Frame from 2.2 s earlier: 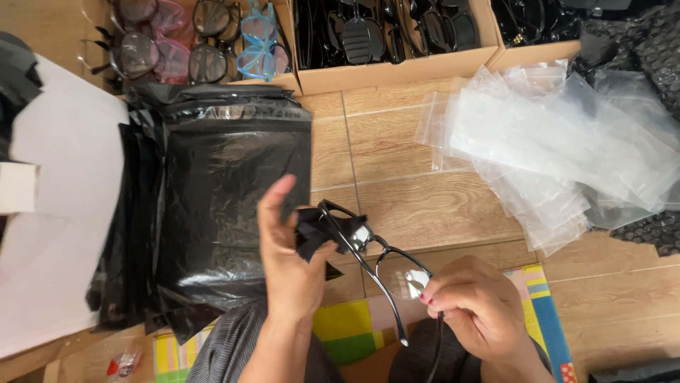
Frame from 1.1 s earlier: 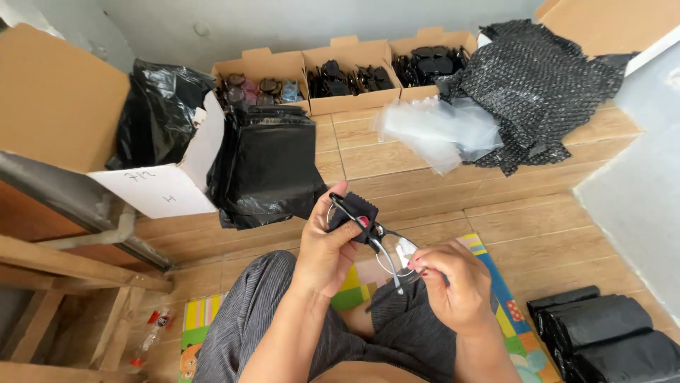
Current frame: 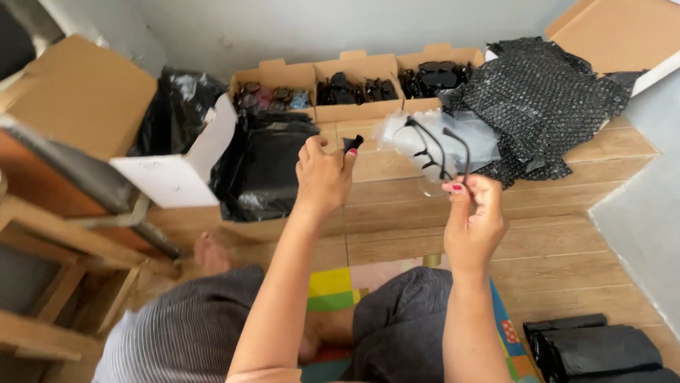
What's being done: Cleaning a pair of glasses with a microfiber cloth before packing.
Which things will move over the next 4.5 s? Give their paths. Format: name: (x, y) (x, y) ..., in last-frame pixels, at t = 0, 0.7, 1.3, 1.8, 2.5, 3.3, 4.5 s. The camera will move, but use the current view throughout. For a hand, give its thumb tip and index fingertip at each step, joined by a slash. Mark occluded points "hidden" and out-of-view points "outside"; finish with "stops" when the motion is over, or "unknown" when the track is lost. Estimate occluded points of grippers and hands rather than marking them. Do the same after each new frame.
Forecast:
black-framed clear eyeglasses: (429, 155) (368, 148) (370, 151) (402, 148) (395, 149) (358, 166) (407, 177)
black microfiber cloth: (352, 144) (343, 158) (363, 168) (384, 180) (363, 180) (344, 161) (374, 188)
left hand: (354, 151)/(345, 158) (329, 147)/(338, 132) (352, 155)/(363, 139) (354, 168)/(369, 160) (345, 167)/(355, 176) (343, 166)/(323, 161) (365, 196)/(377, 152)
right hand: (463, 180)/(463, 181) (405, 168)/(406, 167) (382, 179)/(388, 171) (411, 172)/(417, 171) (415, 177)/(418, 173) (383, 170)/(381, 187) (441, 157)/(433, 163)

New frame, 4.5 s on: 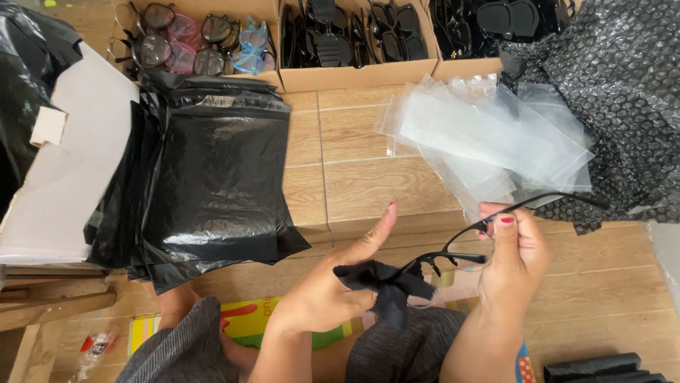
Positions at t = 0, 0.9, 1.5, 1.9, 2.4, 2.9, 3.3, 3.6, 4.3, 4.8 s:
black-framed clear eyeglasses: (444, 253) (369, 181) (373, 226) (359, 226) (352, 225) (346, 213) (371, 218) (395, 219) (467, 213) (464, 209)
black microfiber cloth: (387, 287) (401, 244) (453, 245) (415, 265) (422, 265) (505, 245) (452, 242) (411, 245) (445, 236) (442, 229)
left hand: (369, 292)/(393, 210) (415, 253)/(420, 221) (374, 237)/(376, 214) (356, 228)/(367, 223) (351, 225)/(359, 223) (345, 217)/(354, 222) (378, 229)/(379, 216) (398, 237)/(406, 221) (410, 277)/(417, 267) (428, 260)/(426, 249)
right hand: (505, 213)/(485, 210) (418, 235)/(410, 238) (430, 246)/(416, 237) (435, 253)/(417, 244) (482, 244)/(460, 236) (561, 228)/(541, 219) (441, 263)/(470, 233) (418, 241)/(414, 241) (458, 224)/(458, 231) (457, 225)/(450, 228)

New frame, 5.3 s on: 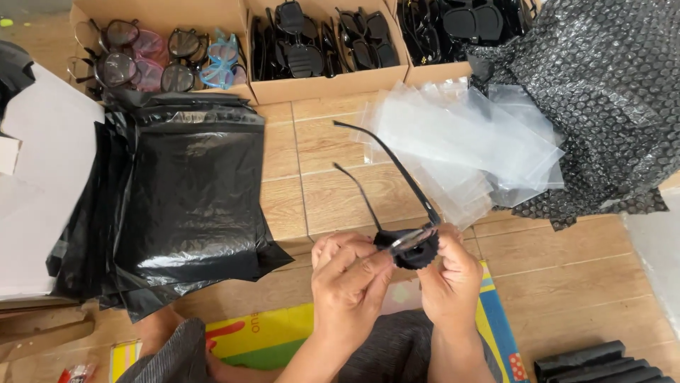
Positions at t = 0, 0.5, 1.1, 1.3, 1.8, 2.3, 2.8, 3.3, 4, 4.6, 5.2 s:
black-framed clear eyeglasses: (412, 236) (417, 245) (395, 241) (393, 240) (423, 245) (387, 218) (367, 238) (343, 260) (385, 253) (411, 241) (423, 227)
black microfiber cloth: (412, 249) (413, 249) (386, 239) (378, 242) (403, 254) (362, 260) (393, 259) (383, 268) (414, 266) (414, 259) (409, 258)
left hand: (391, 259)/(391, 262) (374, 262)/(374, 254) (364, 262)/(361, 266) (358, 259)/(357, 267) (360, 258)/(366, 265) (328, 250)/(332, 249) (368, 262)/(381, 250) (372, 253)/(392, 258) (381, 263)/(381, 274) (392, 280)/(392, 285) (396, 278)/(389, 259)
right hand: (413, 245)/(410, 249) (425, 252)/(423, 253) (396, 254)/(382, 257) (386, 259)/(376, 259) (423, 271)/(391, 256) (381, 338)/(353, 272) (386, 274)/(410, 236) (379, 281)/(391, 252) (397, 284)/(415, 242) (411, 259)/(417, 242) (409, 250)/(408, 244)

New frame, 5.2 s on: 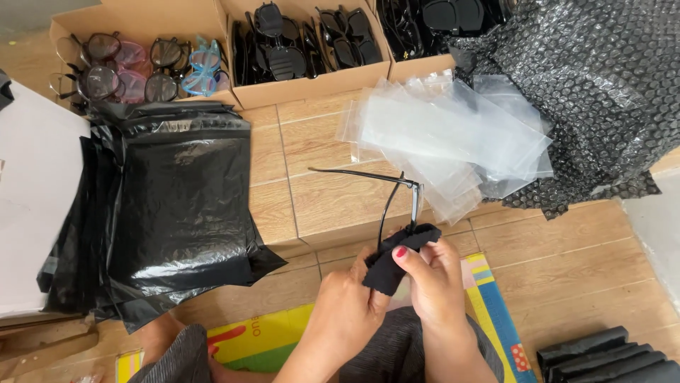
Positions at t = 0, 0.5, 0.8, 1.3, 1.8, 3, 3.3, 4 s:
black-framed clear eyeglasses: (410, 226) (402, 240) (375, 235) (365, 241) (338, 246) (332, 229) (359, 237) (316, 223)
black microfiber cloth: (397, 257) (393, 261) (475, 209) (364, 249) (315, 290) (331, 276) (341, 281) (332, 272)
left hand: (386, 278)/(379, 259) (374, 268)/(365, 292) (349, 255)/(341, 283) (335, 265)/(346, 306) (332, 285)/(335, 309) (313, 267)/(319, 286) (338, 285)/(333, 317) (312, 262)/(334, 258)
right hand: (397, 249)/(397, 243) (411, 247)/(392, 240) (497, 224)/(469, 204) (370, 354)/(348, 263) outside/(304, 312) outside/(319, 304) (368, 381)/(331, 301) (350, 368)/(320, 296)

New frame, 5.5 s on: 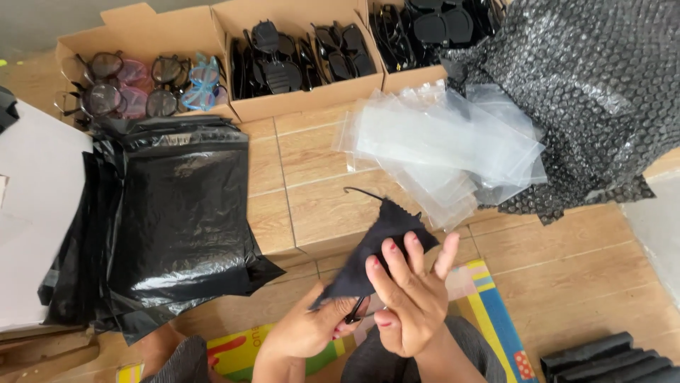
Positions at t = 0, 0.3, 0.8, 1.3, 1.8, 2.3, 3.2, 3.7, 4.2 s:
black-framed clear eyeglasses: (377, 271) (384, 279) (374, 286) (345, 246) (315, 211) (255, 279) (274, 312) (257, 302) (231, 291)
black microfiber cloth: (378, 249) (399, 245) (413, 274) (372, 289) (432, 240) (373, 263) (341, 297) (262, 356) (272, 330)
left hand: (360, 295)/(352, 320) (367, 295)/(353, 318) (327, 270)/(315, 281) (335, 258)/(343, 246) (312, 210)/(325, 207) (264, 276)/(262, 296) (271, 300)/(276, 323) (255, 287)/(267, 306) (230, 289)/(241, 299)
right hand: (392, 317)/(377, 256) (409, 268)/(434, 234) (412, 286)/(420, 256) (383, 290)/(373, 300) (440, 251)/(462, 236) (394, 275)/(390, 247) (343, 298)/(341, 287) (259, 373)/(270, 356) (268, 339)/(272, 335)

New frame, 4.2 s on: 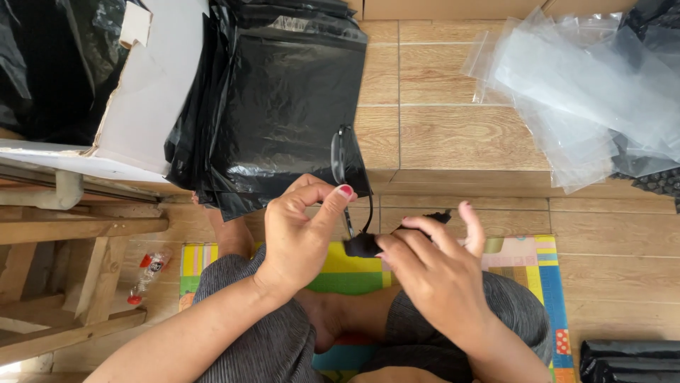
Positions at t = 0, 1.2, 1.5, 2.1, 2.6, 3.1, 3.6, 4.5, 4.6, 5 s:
black-framed clear eyeglasses: (346, 194) (303, 193) (294, 199) (379, 233) (367, 240) (379, 249) (344, 216) (359, 244) (358, 248) (367, 250)
black microfiber cloth: (380, 240) (394, 236) (455, 248) (411, 222) (407, 197) (401, 209) (434, 200) (407, 230) (397, 240) (430, 227)
left hand: (349, 190)/(352, 205) (300, 184)/(312, 203) (295, 194)/(305, 210) (375, 244)/(363, 253) (375, 236)/(371, 254) (382, 248)/(369, 266) (349, 214)/(352, 236) (362, 237)/(374, 258) (360, 241)/(371, 260) (365, 244)/(371, 276)
right hand: (376, 247)/(379, 245) (394, 237)/(393, 242) (460, 239)/(460, 236) (422, 220)/(415, 222) (419, 198)/(416, 197) (418, 206)/(414, 196) (446, 189)/(449, 188) (411, 290)/(404, 252) (410, 303)/(396, 260) (424, 298)/(410, 235)

